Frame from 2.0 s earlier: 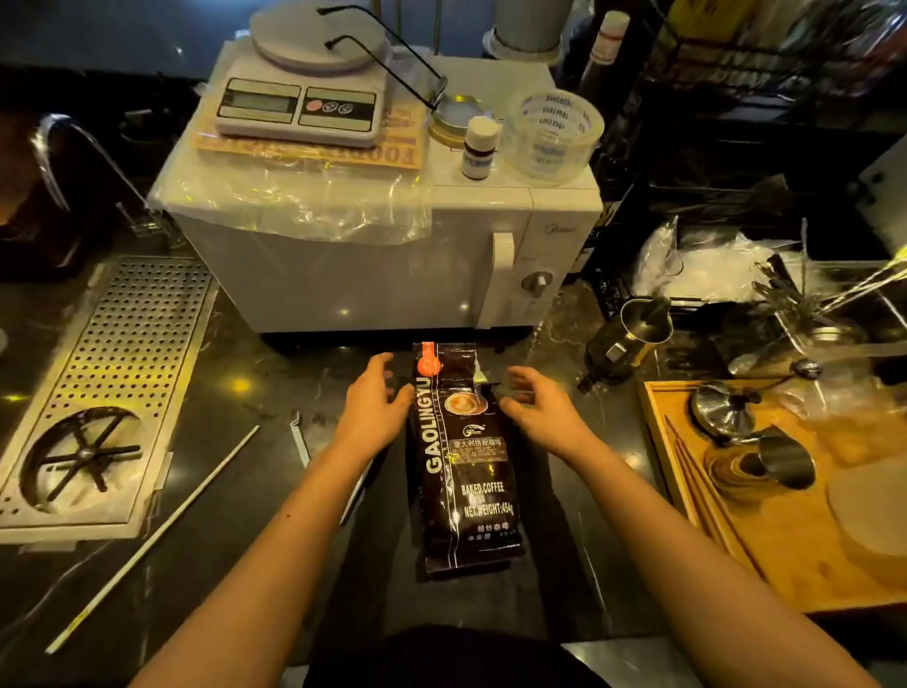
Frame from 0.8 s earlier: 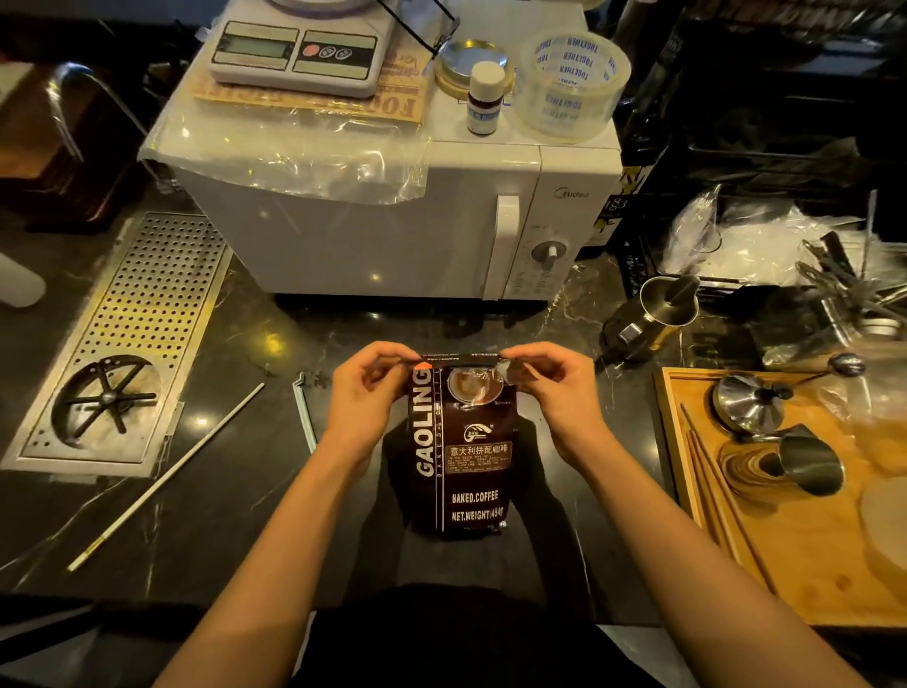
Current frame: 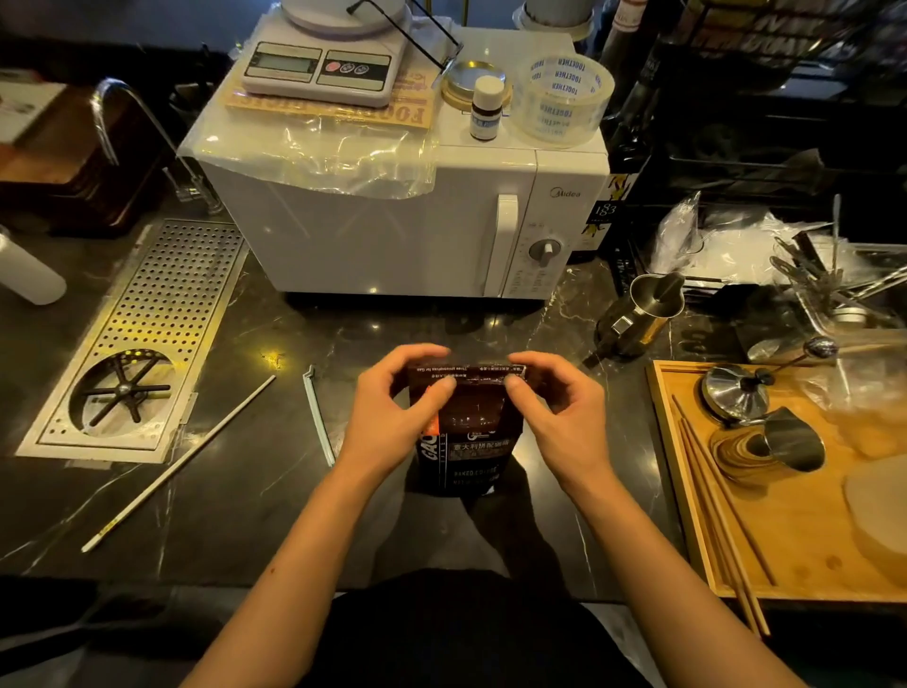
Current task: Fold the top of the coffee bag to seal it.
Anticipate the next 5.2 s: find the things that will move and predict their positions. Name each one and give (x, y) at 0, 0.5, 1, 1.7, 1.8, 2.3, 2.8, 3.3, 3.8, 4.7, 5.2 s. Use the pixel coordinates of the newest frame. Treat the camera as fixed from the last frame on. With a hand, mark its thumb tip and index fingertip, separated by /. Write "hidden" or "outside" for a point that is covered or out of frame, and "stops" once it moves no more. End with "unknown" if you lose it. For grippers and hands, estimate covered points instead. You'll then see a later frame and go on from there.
left hand: (453, 383)/(447, 355) (471, 389)/(465, 388) (463, 386)/(464, 390) (441, 356)/(463, 360) (438, 354)/(462, 358) (456, 360)/(456, 367) (458, 363)/(463, 370) (437, 354)/(462, 368) (439, 370)/(444, 363) (455, 379)/(453, 373) (441, 387)/(449, 368)
right hand: (510, 380)/(509, 356) (480, 383)/(478, 383) (475, 381)/(478, 391) (503, 353)/(484, 361) (506, 351)/(483, 360) (512, 355)/(492, 365) (485, 354)/(489, 365) (504, 351)/(489, 361) (504, 362)/(495, 363) (486, 380)/(485, 375) (503, 379)/(496, 374)

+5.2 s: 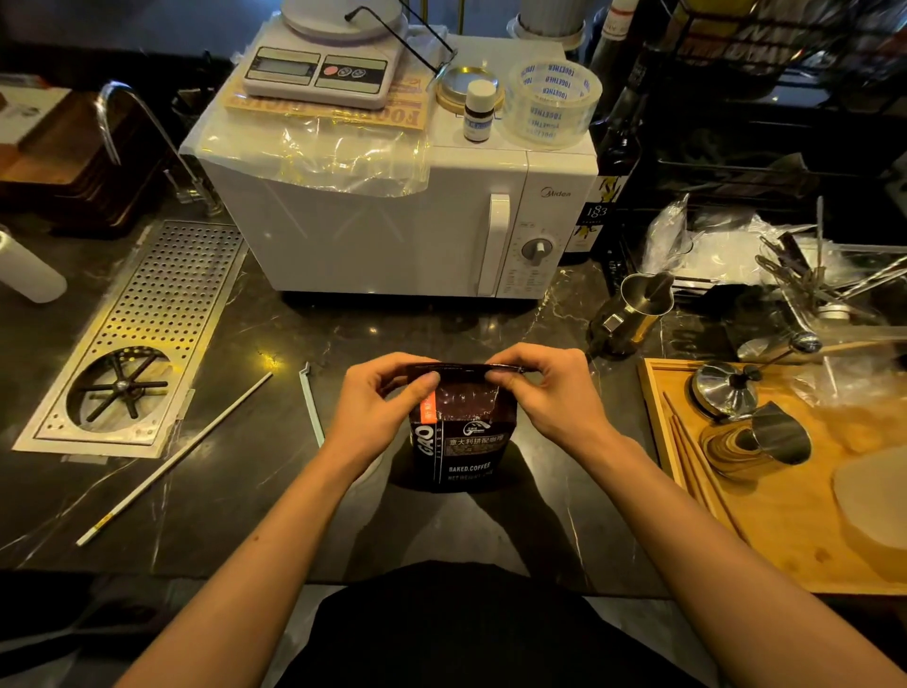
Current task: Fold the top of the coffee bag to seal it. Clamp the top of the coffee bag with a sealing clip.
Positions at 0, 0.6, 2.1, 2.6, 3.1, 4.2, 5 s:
dark brown coffee bag with orange tag: (462, 428) (441, 447) (220, 514) (361, 434) (414, 422) (408, 422) (405, 422)
light blue sealing clip: (312, 406) (312, 406) (269, 433) (408, 318) (416, 382) (361, 386) (341, 384)
left hand: (435, 380)/(442, 361) (396, 415)/(396, 391) (159, 507)/(157, 478) (330, 391)/(334, 381) (390, 369)/(392, 379) (382, 373)/(382, 357) (374, 397)/(349, 336)
right hand: (495, 373)/(488, 367) (502, 355)/(490, 341) (351, 426)/(359, 424) (469, 372)/(469, 371) (500, 393)/(493, 385) (455, 382)/(457, 351) (446, 382)/(442, 356)

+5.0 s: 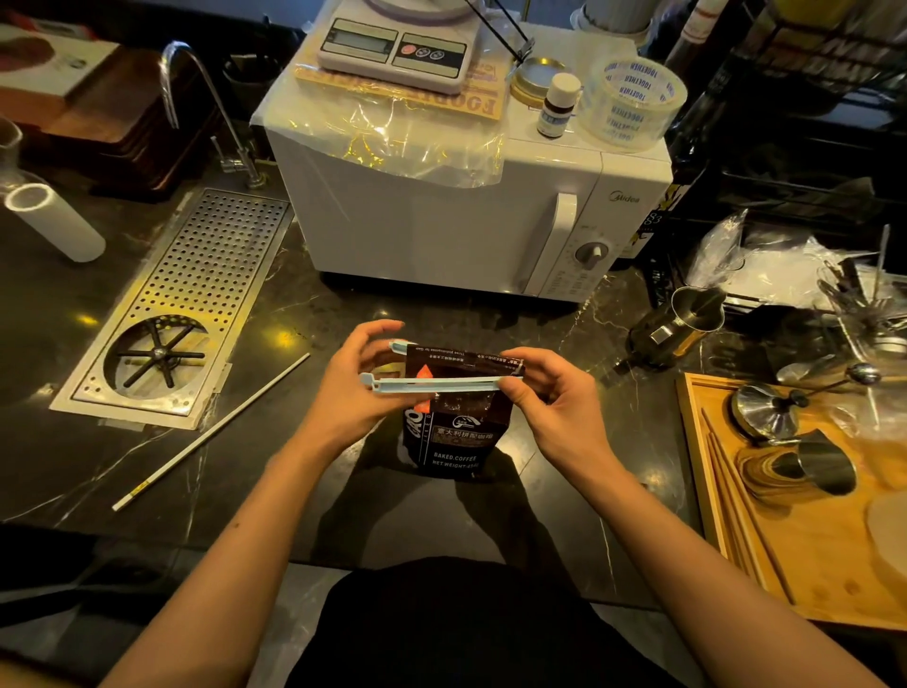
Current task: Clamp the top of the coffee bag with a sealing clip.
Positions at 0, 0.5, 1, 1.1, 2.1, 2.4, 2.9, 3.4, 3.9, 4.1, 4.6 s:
dark brown coffee bag with orange tag: (458, 418) (457, 420) (457, 422) (457, 422) (458, 425) (455, 427) (446, 435) (442, 436) (451, 436) stops
light blue sealing clip: (442, 383) (444, 384) (444, 376) (445, 376) (446, 379) (442, 383) (413, 386) (413, 386) (423, 385) (426, 380) (435, 380)
left hand: (430, 391)/(405, 326) (402, 389)/(399, 341) (404, 374)/(397, 353) (401, 377)/(399, 348) (401, 378)/(395, 369) (398, 382)/(392, 375) (399, 392)/(389, 384) (400, 385)/(386, 384) (418, 391)/(399, 387) (422, 390)/(410, 376) (428, 388)/(423, 377)
right hand: (501, 383)/(501, 355) (502, 385)/(502, 360) (501, 382)/(500, 362) (502, 381)/(500, 361) (502, 381)/(498, 364) (497, 384)/(490, 369) (427, 366)/(427, 369) (432, 363)/(431, 369) (435, 383)/(428, 361) (439, 382)/(434, 359) (442, 383)/(437, 364)

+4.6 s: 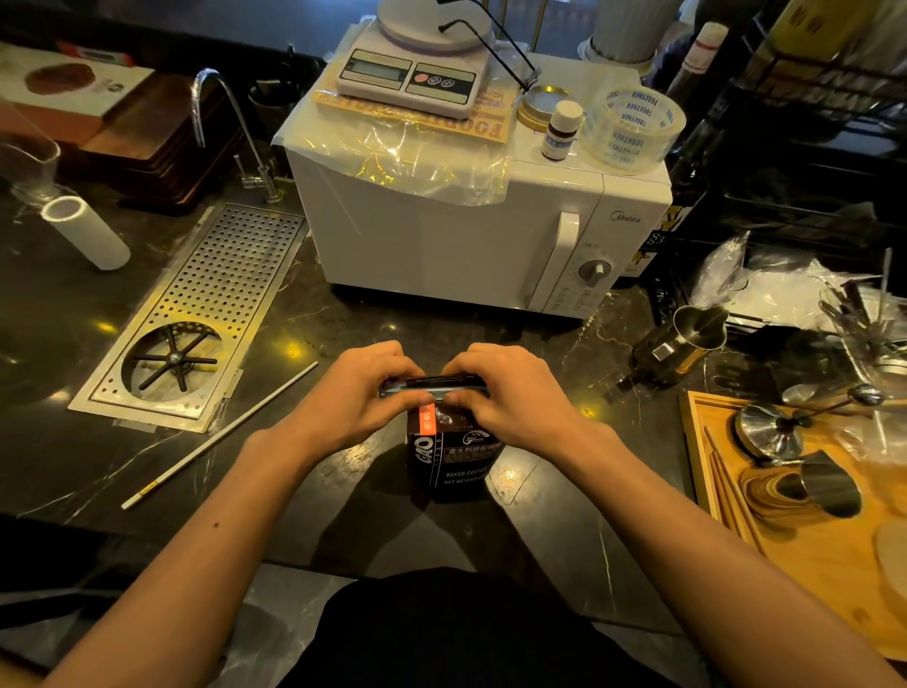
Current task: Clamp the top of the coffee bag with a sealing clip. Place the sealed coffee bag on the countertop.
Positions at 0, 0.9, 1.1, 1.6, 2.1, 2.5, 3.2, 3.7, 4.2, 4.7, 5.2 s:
dark brown coffee bag with orange tag: (453, 443) (458, 431) (458, 430) (459, 432) (456, 433) (456, 436) (458, 432) (457, 421) (455, 401) (466, 379) (557, 343)
light blue sealing clip: (438, 389) (450, 384) (449, 383) (453, 384) (455, 388) (455, 395) (456, 391) (446, 369) (442, 337) (457, 314) (574, 269)
left hand: (431, 396)/(426, 386) (428, 388)/(429, 372) (428, 387)/(429, 368) (452, 370)/(455, 363) (456, 374)/(450, 373) (454, 381)/(451, 378) (427, 377)/(432, 368) (429, 401)/(405, 337) (440, 441)/(411, 383) (447, 417)/(429, 352) (514, 394)/(516, 307)
right hand: (445, 391)/(440, 373) (489, 385)/(488, 370) (500, 384)/(491, 366) (476, 373)/(467, 362) (470, 372)/(465, 366) (471, 374)/(474, 376) (498, 369)/(491, 366) (492, 402)/(500, 363) (475, 422)/(498, 371) (489, 404)/(515, 346) (574, 393)/(645, 336)

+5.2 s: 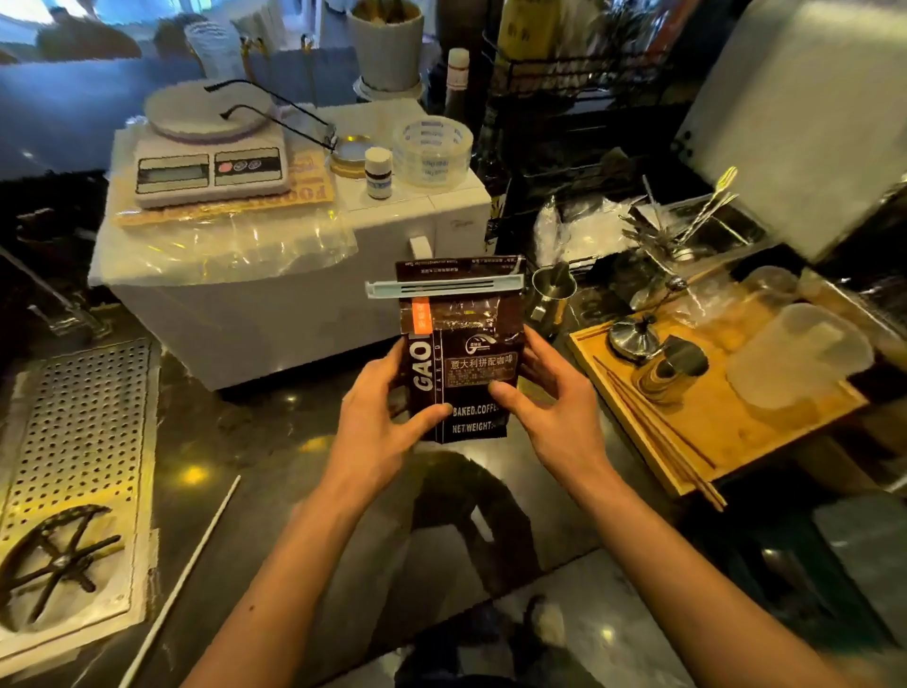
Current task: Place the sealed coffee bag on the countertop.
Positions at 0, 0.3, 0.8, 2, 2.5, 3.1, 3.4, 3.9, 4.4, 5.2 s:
dark brown coffee bag with orange tag: (461, 352) (650, 385) outside outside outside outside outside outside hidden hidden
light blue sealing clip: (445, 287) (651, 305) outside outside outside hidden hidden hidden hidden hidden
left hand: (446, 410)/(413, 337) (629, 449)/(614, 355) outside outside outside outside outside outside unknown
right hand: (492, 385)/(522, 316) (687, 438)/(744, 373) outside outside outside unknown

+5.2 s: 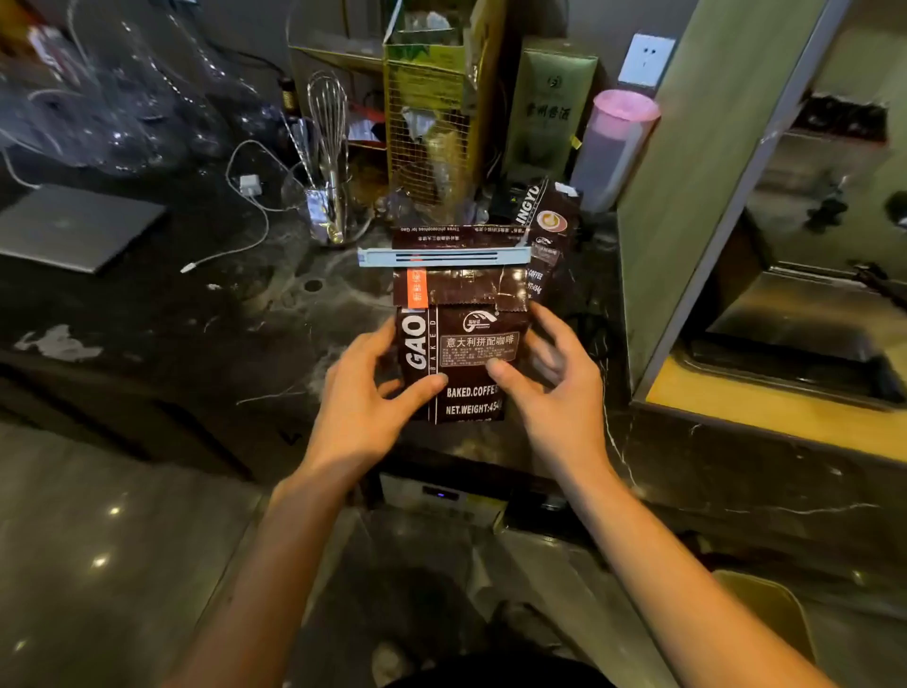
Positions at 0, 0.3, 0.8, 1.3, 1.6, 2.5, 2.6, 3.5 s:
dark brown coffee bag with orange tag: (459, 326) (483, 292) (521, 276) (507, 293) (515, 296) (528, 282) (526, 282) (526, 262)
light blue sealing clip: (445, 257) (476, 228) (514, 229) (508, 254) (519, 258) (532, 243) (528, 244) (523, 234)
dark brown coffee bag with white sticker: (543, 227) (543, 227) (543, 227) (543, 227) (543, 227) (543, 227) (543, 227) (530, 188)
left hand: (442, 378)/(419, 314) (469, 331)/(452, 278) (501, 314)/(489, 268) (484, 320)/(484, 282) (494, 317)/(493, 282) (518, 293)/(505, 270) (519, 292)/(505, 270) (521, 283)/(503, 240)
right hand: (488, 365)/(528, 303) (509, 326)/(549, 279) (539, 306)/(564, 266) (517, 314)/(538, 286) (521, 317)/(539, 291) (537, 304)/(546, 289) (539, 304)/(549, 291) (536, 289)/(549, 266)

